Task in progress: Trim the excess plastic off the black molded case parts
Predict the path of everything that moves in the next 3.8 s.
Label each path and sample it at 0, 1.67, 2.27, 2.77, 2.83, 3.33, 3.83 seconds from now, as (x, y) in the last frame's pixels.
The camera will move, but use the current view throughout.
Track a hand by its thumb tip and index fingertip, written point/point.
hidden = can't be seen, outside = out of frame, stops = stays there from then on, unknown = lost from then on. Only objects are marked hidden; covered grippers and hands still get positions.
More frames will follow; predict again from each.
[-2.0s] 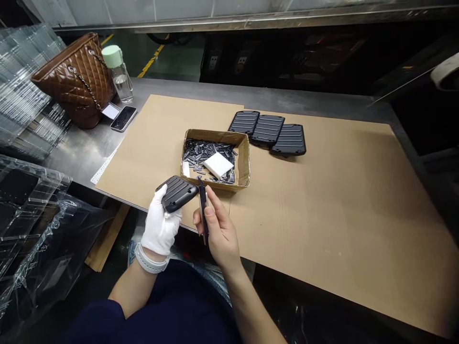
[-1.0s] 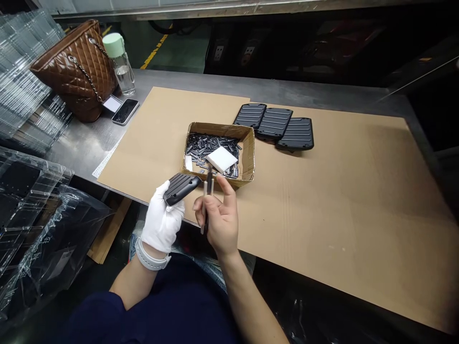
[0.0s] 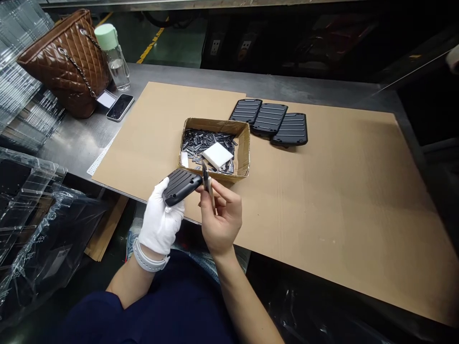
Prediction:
black ribbed plastic case part: (181, 186) hidden (183, 184) (183, 187) (184, 187) (188, 192) (190, 193)
utility knife: (209, 191) (182, 193) (201, 185) (229, 182) (226, 187) (221, 192) (225, 191)
right hand: (201, 194)/(209, 182) (188, 199)/(178, 193) (199, 194)/(197, 183) (214, 180)/(219, 165) (209, 186)/(213, 167) (201, 196)/(199, 176) (206, 202)/(203, 180)

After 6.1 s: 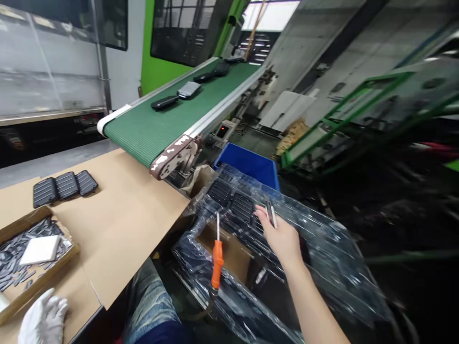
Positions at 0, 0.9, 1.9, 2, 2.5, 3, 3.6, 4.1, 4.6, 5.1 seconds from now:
utility knife: (272, 214) hidden outside outside outside outside (36, 294) outside hidden hidden
long black ribbed plastic case part: (165, 102) hidden outside outside outside outside outside outside outside outside
left hand: (45, 293)/(49, 295) (52, 300)/(67, 289) outside outside outside outside outside outside outside outside

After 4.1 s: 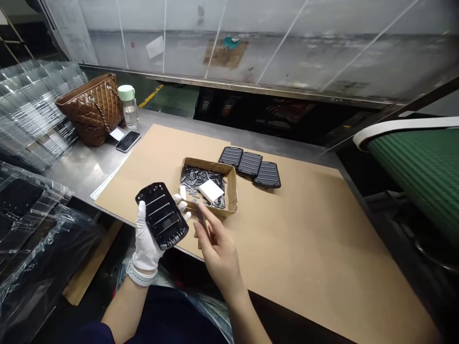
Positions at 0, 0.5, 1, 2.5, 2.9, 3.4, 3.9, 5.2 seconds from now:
utility knife: (205, 227) hidden hidden hidden (206, 218) (214, 224) stops
long black ribbed plastic case part: (162, 216) (171, 229) (172, 229) (173, 227) (162, 219) (159, 215) (168, 213) hidden
white sponge pad: (211, 190) (211, 190) (211, 190) (211, 190) (211, 190) (211, 190) (206, 182) (183, 210)
left hand: (145, 202)/(169, 196) (160, 217)/(178, 212) (162, 217)/(178, 213) (168, 225)/(178, 211) (137, 202)/(165, 196) (158, 208)/(159, 204) (172, 217)/(172, 214) unknown
right hand: (194, 226)/(193, 203) (179, 222)/(175, 202) (180, 224)/(177, 203) (179, 222)/(170, 200) (200, 218)/(195, 205) (204, 215)/(198, 207) (199, 189)/(203, 182) (183, 216)/(179, 208)

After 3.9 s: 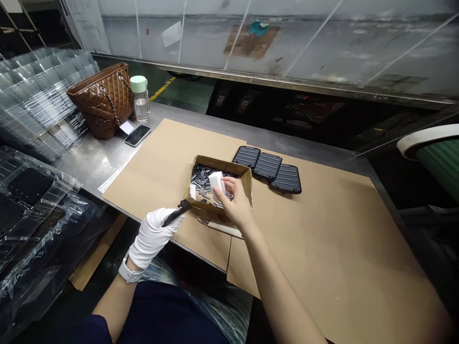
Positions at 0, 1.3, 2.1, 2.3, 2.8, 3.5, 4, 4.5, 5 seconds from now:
utility knife: (221, 227) (221, 227) (221, 227) (221, 227) (221, 227) (221, 227) (215, 229) (198, 226) (205, 231)
long black ribbed plastic case part: (176, 213) hidden (175, 221) (158, 204) (172, 202) (138, 222) (149, 218) (163, 224) (170, 233)
white sponge pad: (217, 183) (193, 209) (196, 202) (196, 213) (202, 202) (225, 198) stops
right hand: (210, 190)/(215, 182) (192, 218)/(189, 209) (189, 210)/(187, 206) (198, 207)/(194, 202) (188, 221)/(188, 211) (220, 216)/(218, 207) (217, 230)/(214, 228) (192, 231)/(188, 211) (183, 223)/(182, 210)

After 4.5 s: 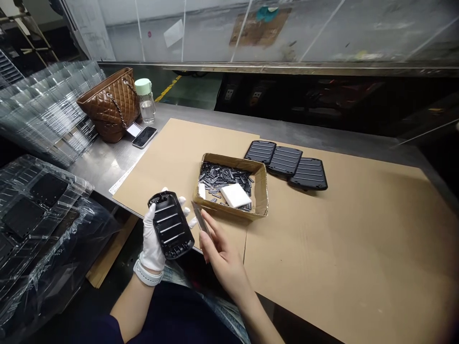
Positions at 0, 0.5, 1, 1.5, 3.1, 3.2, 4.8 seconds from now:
utility knife: (204, 226) (208, 230) (206, 211) (204, 230) (177, 245) (188, 247) (365, 195)
long black ribbed plastic case part: (171, 225) (178, 233) (182, 236) (171, 215) (174, 212) (174, 213) (148, 178)
left hand: (155, 202)/(169, 192) (165, 211)/(174, 195) (171, 215)/(178, 205) (156, 197)/(170, 193) (156, 198)/(169, 199) (158, 198)/(171, 199) (161, 179)/(150, 168)
right hand: (201, 231)/(196, 211) (191, 223)/(190, 210) (195, 205)/(194, 212) (207, 237)/(203, 214) (173, 249)/(173, 223) (177, 245)/(180, 218) (309, 187)/(307, 188)

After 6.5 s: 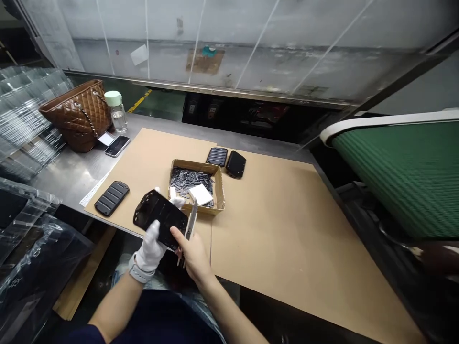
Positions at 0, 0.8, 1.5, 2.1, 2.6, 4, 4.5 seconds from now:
utility knife: (189, 230) (204, 186) (178, 213) (178, 208) (175, 209) (164, 220) (151, 222)
wide black ribbed plastic case part: (161, 219) (146, 210) (151, 209) (154, 211) (152, 212) (151, 212) (145, 212)
right hand: (174, 224)/(179, 222) (198, 190)/(198, 182) (175, 217)/(172, 201) (176, 215)/(176, 204) (174, 216)/(174, 209) (162, 230)/(159, 217) (155, 230)/(149, 220)

